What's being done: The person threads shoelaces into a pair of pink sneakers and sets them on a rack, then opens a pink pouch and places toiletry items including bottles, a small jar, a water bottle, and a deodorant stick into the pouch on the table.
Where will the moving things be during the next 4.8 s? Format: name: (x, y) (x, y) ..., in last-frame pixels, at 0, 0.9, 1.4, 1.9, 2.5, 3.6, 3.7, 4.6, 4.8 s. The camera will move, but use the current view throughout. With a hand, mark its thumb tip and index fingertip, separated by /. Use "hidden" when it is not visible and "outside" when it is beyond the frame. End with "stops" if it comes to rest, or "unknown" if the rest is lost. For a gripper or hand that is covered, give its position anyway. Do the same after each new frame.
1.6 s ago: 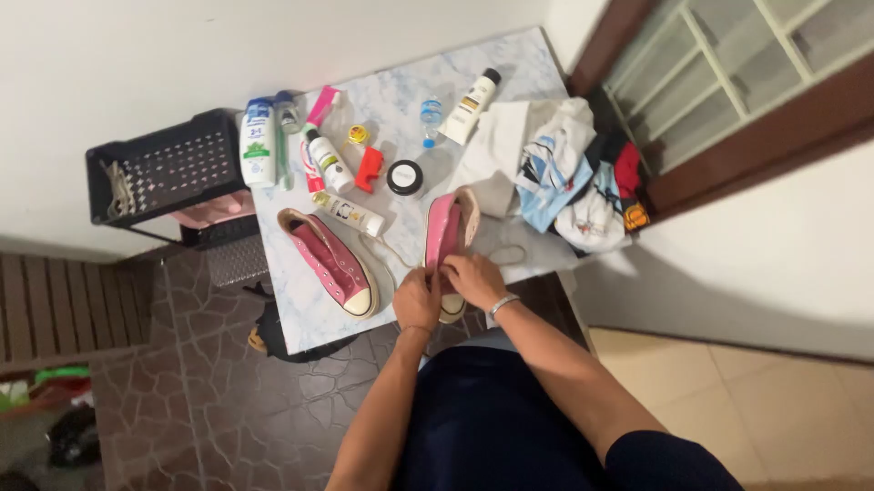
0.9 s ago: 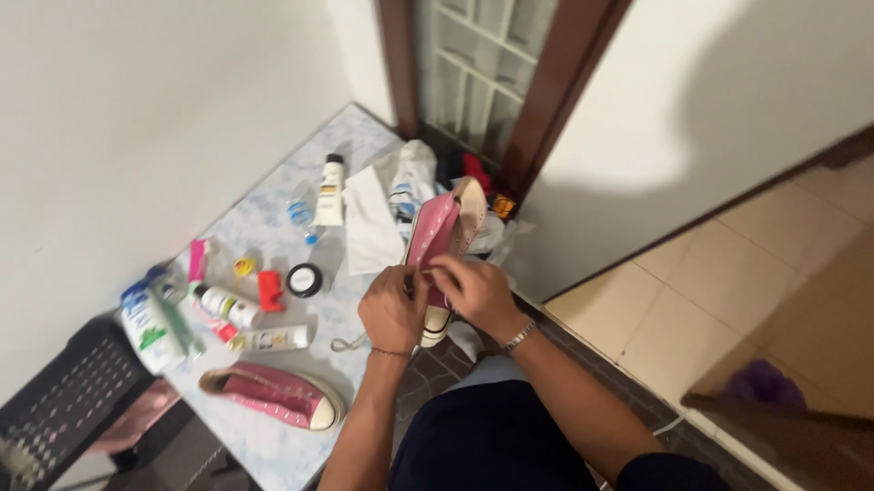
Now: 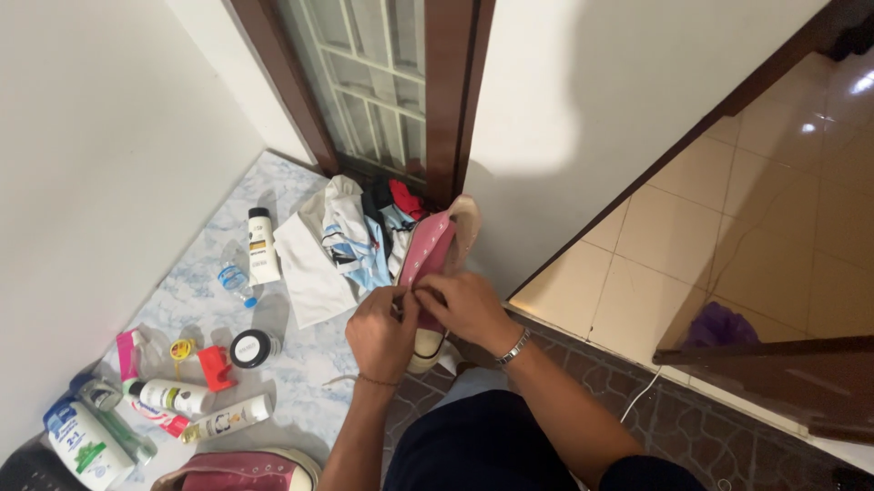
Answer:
pink high-top sneaker: (433, 273) (279, 345) (250, 430) (294, 476) outside outside outside outside outside
off-white shoelace: (396, 311) (305, 398) (317, 340) (308, 364) (357, 471) (352, 385) stops
left hand: (410, 291)/(404, 290) (260, 386)/(255, 389) (235, 461)/(234, 463) outside outside outside outside outside outside
right hand: (416, 294)/(420, 290) (282, 384)/(281, 375) (289, 247)/(296, 275) (238, 306)/(229, 315) outside outside outside outside outside

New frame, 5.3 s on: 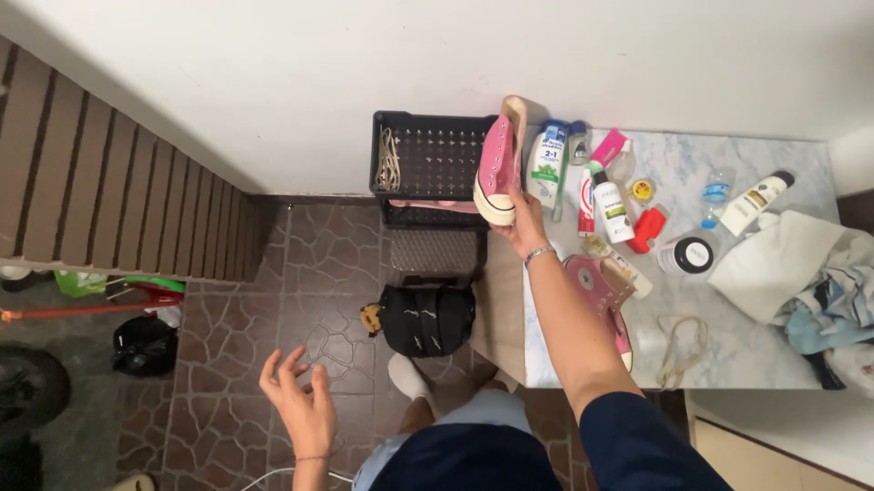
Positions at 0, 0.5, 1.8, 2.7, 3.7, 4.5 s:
pink high-top sneaker: (500, 164) (438, 168) (428, 186) stops
pink high-top sneaker: (601, 303) (601, 303) (601, 303) (601, 303) (501, 403) outside
left hand: (320, 369)/(303, 351) (311, 369)/(296, 350) (312, 372)/(298, 351) (583, 341)/(582, 328) outside outside
right hand: (511, 189)/(505, 192) (436, 211)/(443, 196) (447, 240)/(472, 227) (660, 352)/(665, 337) (555, 457)/(541, 456) outside

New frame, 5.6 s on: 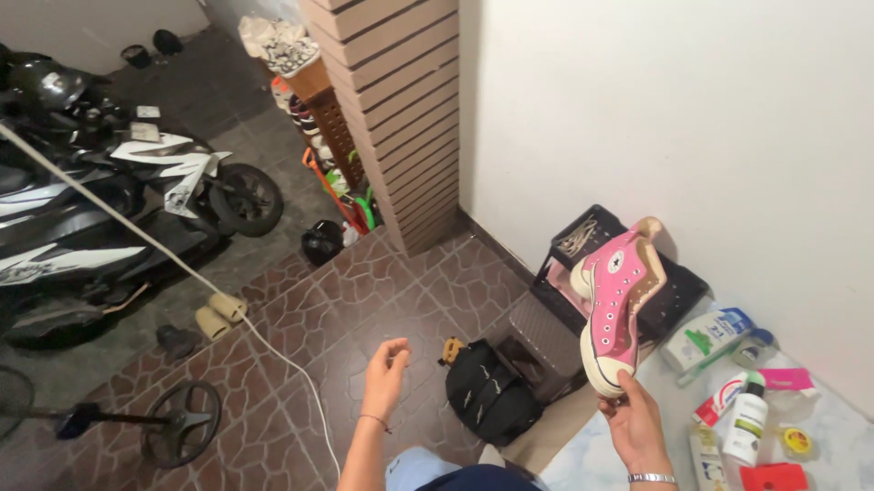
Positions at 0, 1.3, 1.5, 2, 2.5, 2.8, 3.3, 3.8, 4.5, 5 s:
pink high-top sneaker: (590, 273) (616, 260) (621, 255) (631, 258) (628, 252) (628, 252) (640, 248) stops
pink high-top sneaker: (619, 308) (655, 296) (658, 285) (670, 287) (666, 283) (667, 284) (678, 270) stops
off-white shoelace: outside outside outside outside outside outside outside outside (488, 488) outside
left hand: (405, 354)/(406, 343) (601, 275)/(587, 258) (607, 273)/(590, 257) (614, 271)/(602, 256) (612, 267)/(598, 251) (612, 267)/(597, 252) (622, 297)/(623, 275) (666, 402)/(676, 390) outside outside
right hand: (625, 376)/(612, 372) (649, 328)/(641, 329) (653, 311)/(645, 315) (660, 306)/(650, 310) (656, 299)/(645, 304) (660, 299)/(648, 305) (690, 389)/(684, 385) outside outside/(487, 484) outside

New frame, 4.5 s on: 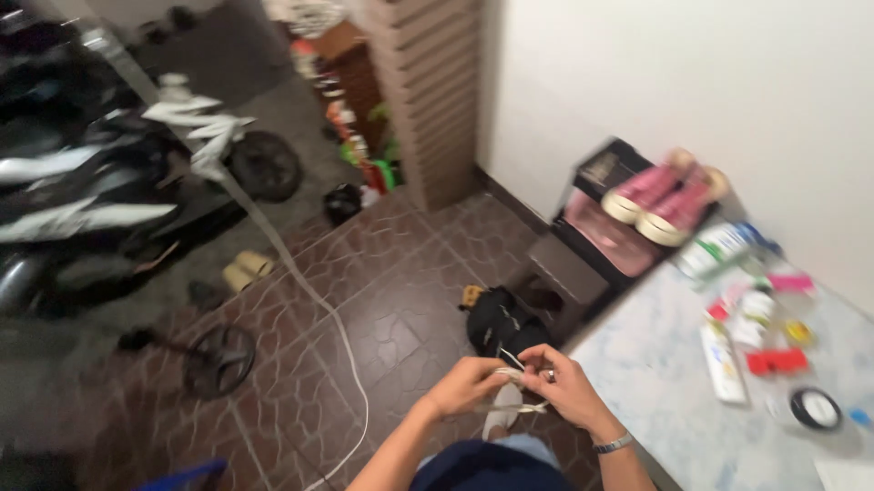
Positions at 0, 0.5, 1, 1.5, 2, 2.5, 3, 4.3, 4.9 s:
off-white shoelace: (516, 386) (315, 452) (303, 400) (307, 310) (350, 243) (411, 183) (424, 163) (455, 251) (337, 336)
left hand: (508, 379)/(512, 375) (274, 460)/(288, 451) (242, 437)/(251, 424) (260, 345)/(267, 334) (335, 234)/(340, 217) (385, 173)/(389, 180) (383, 151)/(385, 163) (445, 245)/(445, 242) (335, 332)/(343, 333)
right hand: (522, 379)/(518, 366) (352, 427)/(357, 425) (372, 359)/(374, 359) (384, 266)/(375, 266) (365, 246)/(363, 237) (449, 172)/(460, 179) (464, 163)/(478, 163) (452, 244)/(469, 239) (337, 324)/(348, 316)

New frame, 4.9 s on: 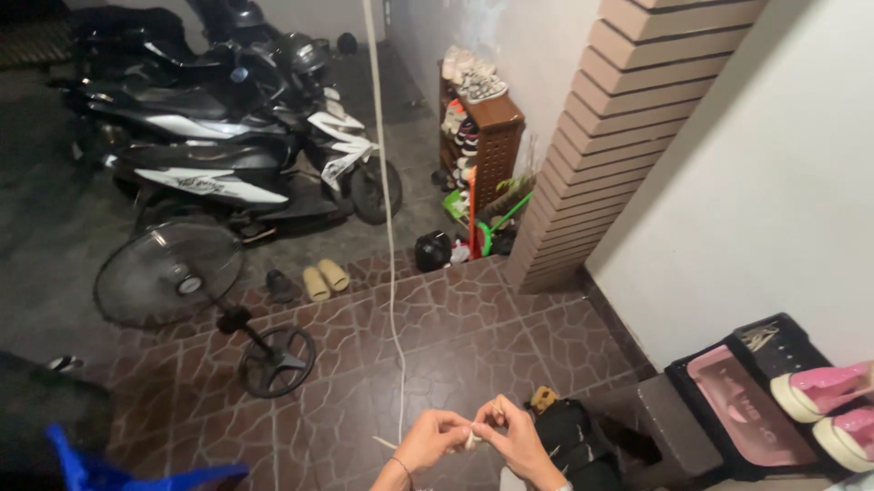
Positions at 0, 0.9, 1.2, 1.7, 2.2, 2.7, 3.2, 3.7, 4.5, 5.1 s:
off-white shoelace: (470, 438) (453, 427) (459, 420) (452, 434) (478, 460) (456, 414) (444, 421) (438, 440) (436, 442) (432, 464)
left hand: (466, 431)/(471, 434) (435, 416)/(436, 415) (415, 396)/(416, 395) (346, 406)/(333, 392) (457, 438)/(463, 432) (448, 409)/(454, 417) (437, 413)/(442, 406) (443, 432)/(444, 421) (432, 426)/(436, 418) (432, 440)/(431, 435)
right hand: (476, 426)/(489, 421) (496, 423)/(505, 400) (520, 418)/(533, 432) (565, 423)/(575, 433) (469, 421)/(470, 424) (470, 406)/(458, 408) (462, 415)/(458, 409) (454, 416)/(446, 412) (445, 425)/(439, 430) (443, 433)/(437, 450)

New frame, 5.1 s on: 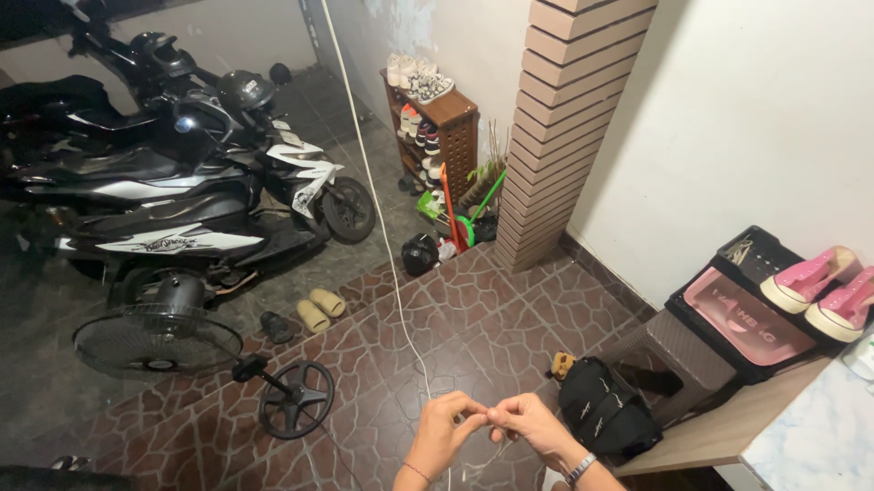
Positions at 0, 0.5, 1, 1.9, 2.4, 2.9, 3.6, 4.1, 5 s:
off-white shoelace: (489, 439) (457, 375) (447, 353) (458, 345) (521, 390) (448, 340) (554, 282) (636, 204) (773, 260)
left hand: (486, 416)/(483, 412) (365, 366)/(366, 364) (271, 346)/(272, 347) (324, 337)/(322, 338) (506, 357)/(519, 359) (547, 324)/(549, 354) (539, 218)/(536, 248) (587, 118)/(594, 139) (681, 248)/(674, 228)
right hand: (490, 409)/(488, 427) (535, 384)/(533, 395) (619, 367)/(620, 367) (572, 350)/(572, 360) (501, 348)/(505, 341) (528, 364)/(505, 342) (569, 321)/(566, 336) (672, 252)/(671, 271) (726, 228)/(722, 240)

